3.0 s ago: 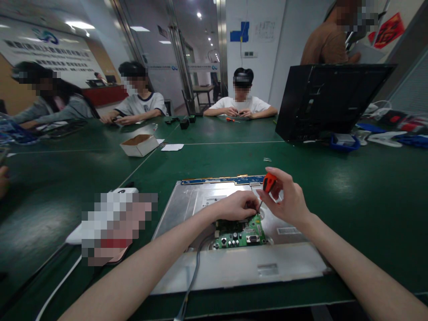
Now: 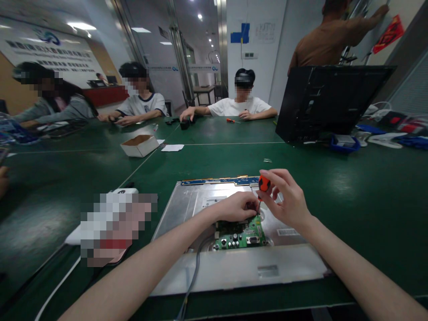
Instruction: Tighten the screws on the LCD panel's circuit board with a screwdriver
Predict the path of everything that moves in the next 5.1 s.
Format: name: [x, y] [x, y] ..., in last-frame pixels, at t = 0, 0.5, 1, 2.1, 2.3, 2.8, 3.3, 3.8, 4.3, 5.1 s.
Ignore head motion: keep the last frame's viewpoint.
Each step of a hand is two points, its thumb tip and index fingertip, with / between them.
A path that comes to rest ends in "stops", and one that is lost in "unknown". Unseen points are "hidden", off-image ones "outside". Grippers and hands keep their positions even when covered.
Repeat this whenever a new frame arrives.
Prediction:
right hand: [262, 189]/[259, 173] [261, 190]/[266, 173] [261, 189]/[267, 174] [266, 187]/[264, 173] [267, 187]/[263, 171] [264, 187]/[273, 174] [264, 187]/[265, 170] [264, 187]/[272, 173] [261, 190]/[272, 175] [267, 186]/[262, 171]

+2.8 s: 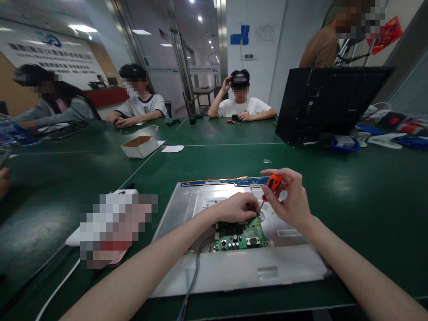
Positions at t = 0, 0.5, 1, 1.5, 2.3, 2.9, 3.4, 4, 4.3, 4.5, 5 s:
right hand: [264, 188]/[272, 175] [264, 188]/[265, 171] [264, 187]/[272, 174] [261, 191]/[271, 176] [267, 187]/[262, 172] [263, 188]/[273, 176] [262, 190]/[271, 176] [264, 188]/[264, 177] [263, 191]/[266, 175] [261, 191]/[275, 178] [266, 188]/[267, 174]

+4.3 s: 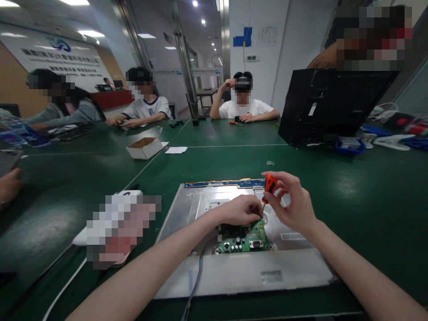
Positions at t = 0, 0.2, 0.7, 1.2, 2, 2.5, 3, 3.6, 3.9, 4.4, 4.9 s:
right hand: [266, 193]/[270, 178] [265, 193]/[279, 180] [270, 190]/[271, 176] [268, 190]/[281, 179] [265, 192]/[279, 177] [271, 188]/[270, 175] [266, 192]/[278, 178] [265, 193]/[279, 177] [271, 190]/[269, 175] [266, 191]/[276, 175] [271, 189]/[265, 173]

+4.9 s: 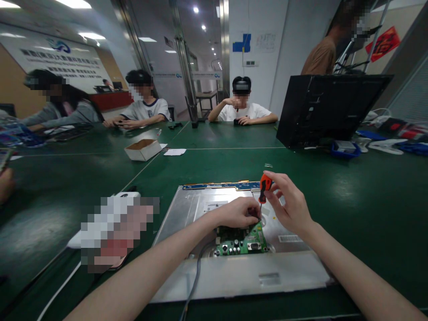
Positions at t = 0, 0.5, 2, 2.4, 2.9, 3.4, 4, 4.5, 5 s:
orange and black screwdriver: [264, 190] [271, 194] [271, 193] [270, 193] [271, 194] [266, 190] [265, 192] [272, 193] [267, 192]
right hand: [268, 191]/[263, 176] [264, 192]/[271, 180] [265, 195]/[274, 178] [266, 194]/[272, 178] [263, 195]/[273, 177] [269, 192]/[264, 174] [268, 192]/[262, 177] [264, 194]/[274, 179] [266, 194]/[268, 175]

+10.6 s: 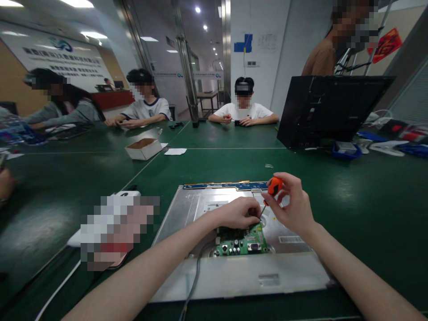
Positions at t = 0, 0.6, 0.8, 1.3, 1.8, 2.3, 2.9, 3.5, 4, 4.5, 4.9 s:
right hand: [264, 194]/[272, 177] [268, 192]/[269, 172] [264, 194]/[271, 175] [267, 192]/[268, 170] [266, 192]/[266, 171] [264, 193]/[272, 175] [266, 193]/[269, 173] [269, 192]/[265, 172] [264, 194]/[270, 181] [268, 193]/[265, 174] [265, 193]/[266, 178]

